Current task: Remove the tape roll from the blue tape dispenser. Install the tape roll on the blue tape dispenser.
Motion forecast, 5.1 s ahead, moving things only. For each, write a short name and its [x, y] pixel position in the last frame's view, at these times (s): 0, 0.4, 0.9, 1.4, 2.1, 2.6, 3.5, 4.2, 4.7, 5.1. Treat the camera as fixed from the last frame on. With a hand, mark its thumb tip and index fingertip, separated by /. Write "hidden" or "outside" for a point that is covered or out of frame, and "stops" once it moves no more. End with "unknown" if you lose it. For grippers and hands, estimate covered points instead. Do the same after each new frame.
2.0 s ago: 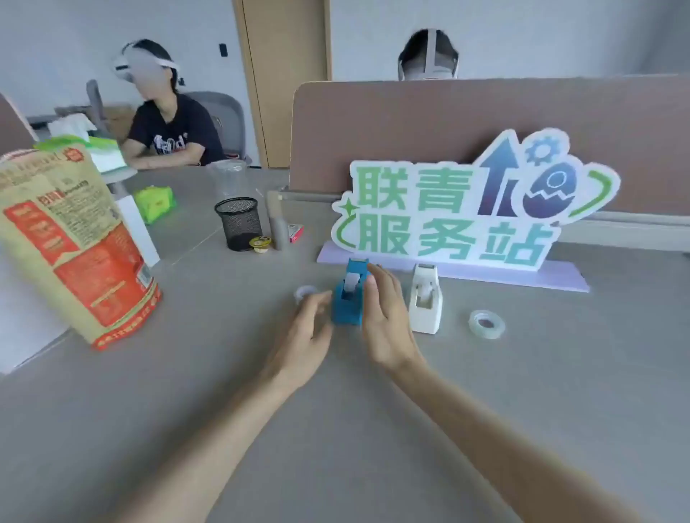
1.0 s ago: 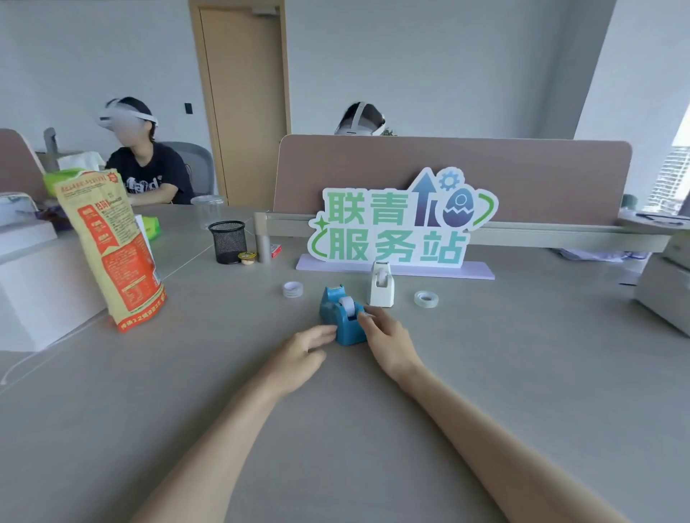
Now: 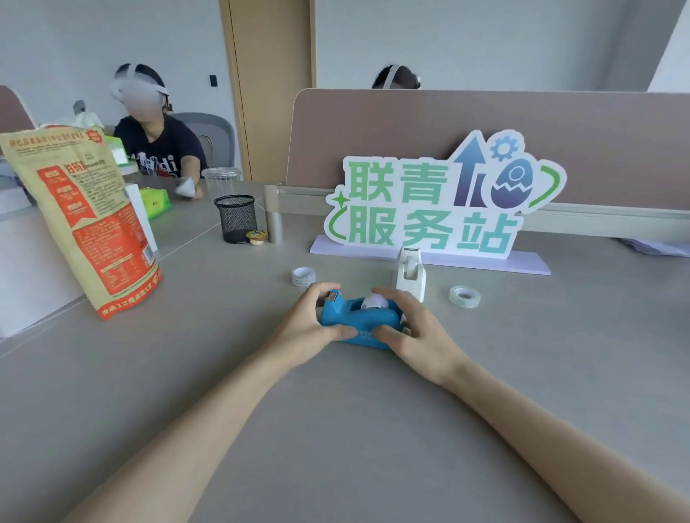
blue tape dispenser: [361, 321] [367, 331] [368, 321] [365, 315] [357, 299] stops
pale lavender tape roll: [374, 303] [375, 307] [373, 301] [373, 297] [374, 316] [376, 325] [382, 328] [375, 334] [380, 330] [380, 330]
clear tape roll with printed core: [304, 276] [304, 276] [304, 276] [304, 276] [304, 276] [304, 276] [304, 276] [303, 283] [342, 298] [355, 304]
small white tape spindle: hidden hidden hidden hidden [374, 318] [369, 324] [353, 331] [355, 333] [368, 310] [364, 307]
left hand: [357, 332]/[343, 289] [354, 337]/[345, 295] [357, 325]/[346, 287] [356, 319]/[346, 285] [344, 315]/[350, 294] [377, 336]/[362, 322] [348, 312]/[346, 310] [301, 287]/[300, 287] [326, 292]/[337, 302] [346, 306]/[351, 313]
right hand: [376, 326]/[369, 293] [370, 306]/[371, 310] [382, 292]/[372, 301] [399, 296]/[371, 296] [383, 310]/[381, 310] [378, 317]/[380, 311] [380, 329]/[374, 324] [356, 337]/[356, 332] [369, 319]/[371, 311] [367, 316]/[368, 304]

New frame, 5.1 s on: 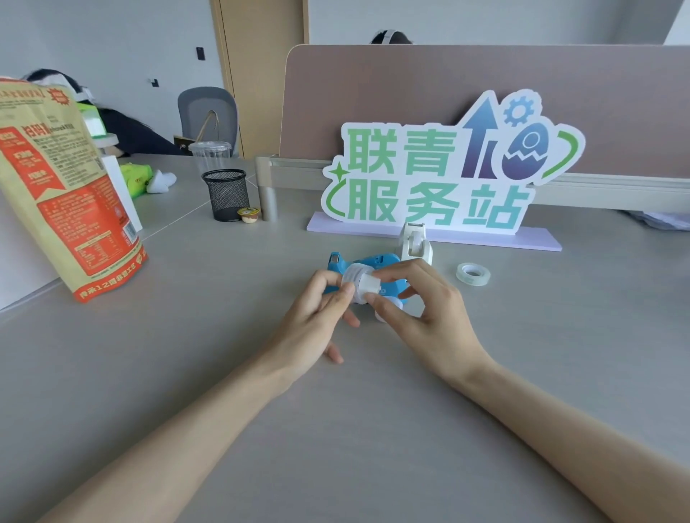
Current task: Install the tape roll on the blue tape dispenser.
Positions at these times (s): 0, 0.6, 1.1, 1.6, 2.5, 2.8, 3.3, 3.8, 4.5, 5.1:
clear tape roll with printed core: [358, 283] [360, 282] [362, 287] [368, 295] [363, 295] [367, 290] [368, 284] [382, 252] stops
small white tape spindle: [369, 285] [367, 286] [367, 290] hidden hidden hidden hidden hidden [381, 258] [384, 257]
left hand: [349, 284]/[354, 291] [348, 285]/[355, 280] [343, 284]/[361, 275] [357, 290]/[371, 292] [342, 296]/[338, 287] [331, 280]/[317, 277] [338, 278]/[328, 259] [350, 246]/[346, 237] [354, 254]/[356, 241] [356, 254]/[358, 241]
right hand: [372, 294]/[373, 281] [374, 294]/[376, 291] [369, 291]/[368, 264] [371, 306]/[368, 283] [369, 304]/[367, 281] [372, 299]/[370, 276] [376, 291]/[373, 270] [395, 257]/[382, 239] [401, 258]/[382, 236] [406, 257]/[386, 239]

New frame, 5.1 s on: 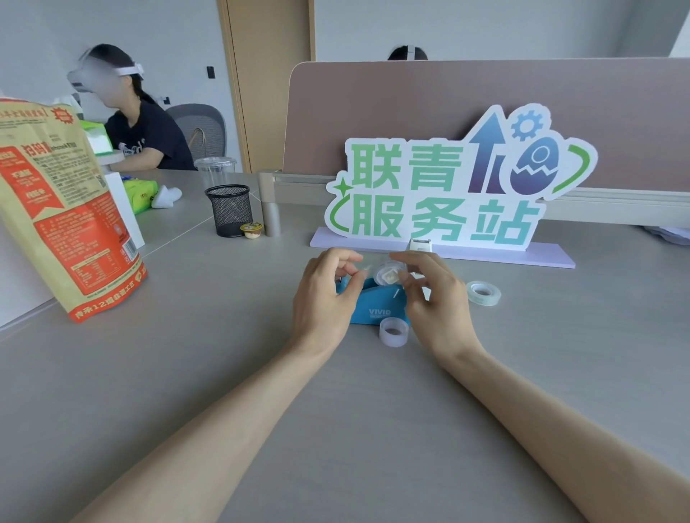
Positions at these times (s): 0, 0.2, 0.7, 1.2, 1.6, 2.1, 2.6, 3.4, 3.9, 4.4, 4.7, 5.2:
blue tape dispenser: [374, 302] [374, 302] [374, 302] [374, 302] [374, 302] [374, 302] [369, 303] [363, 302] stops
left hand: [359, 273]/[361, 259] [362, 273]/[362, 261] [354, 270]/[357, 258] [358, 273]/[360, 261] [357, 274]/[357, 260] [358, 275]/[357, 261] [347, 272]/[347, 255] [305, 258]/[311, 243] [306, 276]/[316, 281] [315, 294]/[325, 295] [314, 298]/[326, 298] [318, 307]/[321, 311]
right hand: [411, 277]/[391, 257] [418, 277]/[396, 256] [400, 275]/[387, 261] [402, 279]/[386, 270] [408, 287]/[385, 273] [402, 285]/[381, 271] [391, 288]/[387, 259] [388, 289]/[386, 262] [388, 289]/[384, 270] [388, 290]/[384, 271] [387, 291]/[383, 272] [386, 287]/[386, 262]

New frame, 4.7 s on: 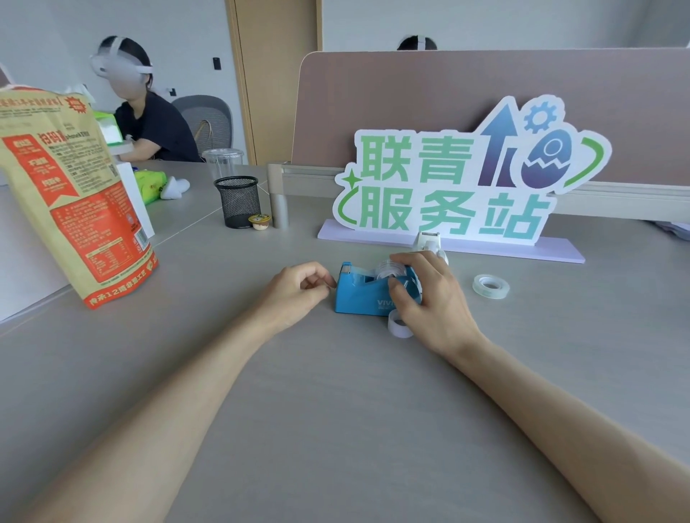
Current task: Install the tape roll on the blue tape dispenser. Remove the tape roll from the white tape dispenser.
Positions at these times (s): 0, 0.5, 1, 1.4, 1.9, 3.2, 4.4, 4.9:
blue tape dispenser: [371, 293] [373, 293] [362, 292] [360, 290] [357, 269] [360, 253] stops
white tape dispenser: [430, 245] [430, 245] [430, 245] [430, 245] [430, 245] [430, 245] [430, 245] [433, 267]
pale lavender tape roll: [400, 325] [400, 325] [400, 325] [400, 325] [400, 325] [400, 325] [321, 261] [324, 258]
clear tape roll with printed core: [390, 271] [390, 270] [373, 272] [364, 275] [358, 254] [358, 238] stops
thin translucent white tape roll: hidden hidden hidden [431, 251] [431, 251] [431, 251] [431, 251] [433, 266]
left hand: [323, 289]/[335, 289] [327, 297]/[330, 302] [340, 290]/[322, 300] [358, 314]/[338, 284] [347, 284]/[341, 285] [371, 307]/[373, 305] [323, 262]/[306, 263] [320, 279]/[313, 271]
right hand: [396, 282]/[393, 264] [395, 279]/[395, 254] [398, 286]/[392, 267] [385, 298]/[380, 276] [362, 279]/[371, 258] [406, 299]/[386, 295] [410, 309]/[396, 306] [407, 282]/[435, 236]

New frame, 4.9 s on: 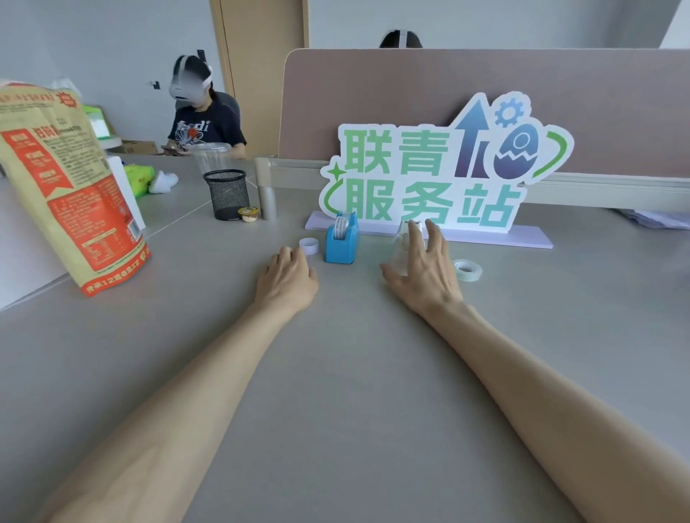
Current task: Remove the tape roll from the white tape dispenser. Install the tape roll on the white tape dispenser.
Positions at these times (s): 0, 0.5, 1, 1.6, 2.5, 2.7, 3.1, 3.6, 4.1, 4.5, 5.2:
white tape dispenser: [405, 248] [400, 276] [397, 304] [403, 309] [411, 283] [416, 277] stops
thin translucent white tape roll: [410, 250] [410, 265] [408, 285] [415, 286] [426, 308] [426, 308] [424, 314] [422, 315] [423, 310] [421, 311] [423, 317]
small white tape spindle: hidden hidden hidden hidden [424, 308] [423, 308] [417, 314] [412, 312] [414, 309] [412, 309] [405, 314]
left hand: [307, 266]/[300, 259] [334, 300]/[335, 288] [377, 326]/[361, 265] [385, 319]/[368, 287] [365, 284]/[365, 273] [404, 301]/[400, 301] [420, 327]/[421, 303] [413, 319]/[412, 304] [415, 315]/[421, 299] [416, 319]/[420, 298] [413, 319]/[415, 310]
right hand: [388, 267]/[413, 224] [400, 293]/[419, 268] [408, 313]/[406, 263] [433, 280]/[407, 281] [437, 297]/[429, 298] [435, 298]/[430, 300] [431, 306]/[433, 300] [423, 304]/[431, 302] [424, 301]/[430, 295] [423, 307]/[433, 291] [406, 315]/[424, 301]

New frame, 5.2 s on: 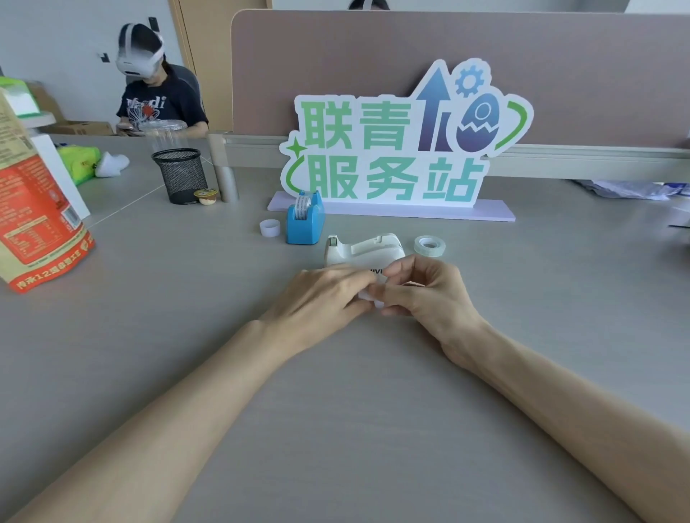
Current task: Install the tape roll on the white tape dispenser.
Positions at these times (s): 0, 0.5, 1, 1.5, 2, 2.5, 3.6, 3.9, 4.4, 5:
thin translucent white tape roll: [377, 295] [408, 293] [402, 292] [402, 292] [402, 292] [402, 292] [402, 292] [402, 292] [402, 292] hidden
greenish clear tape roll: [429, 246] [429, 246] [429, 247] [438, 247] [399, 255] [389, 255] [385, 263] stops
small white tape spindle: [365, 293] [367, 286] [372, 291] [370, 289] [360, 261] [380, 265] [374, 263] [373, 263] [383, 268] [385, 275]
left hand: [374, 298]/[376, 289] [376, 297]/[373, 276] [376, 299]/[378, 282] [374, 296]/[374, 281] [360, 268]/[360, 253] [376, 273]/[373, 260] [369, 270]/[361, 263] [370, 270]/[363, 261] [379, 268]/[370, 254] [382, 272]/[373, 265]
right hand: [365, 295]/[384, 279] [405, 299]/[396, 291] [434, 267]/[429, 243] [441, 254]/[439, 255] [415, 248]/[397, 263] [399, 261]/[385, 268] [392, 270]/[382, 272] [391, 269]/[380, 271] [390, 266]/[385, 264] [392, 277]/[384, 264]

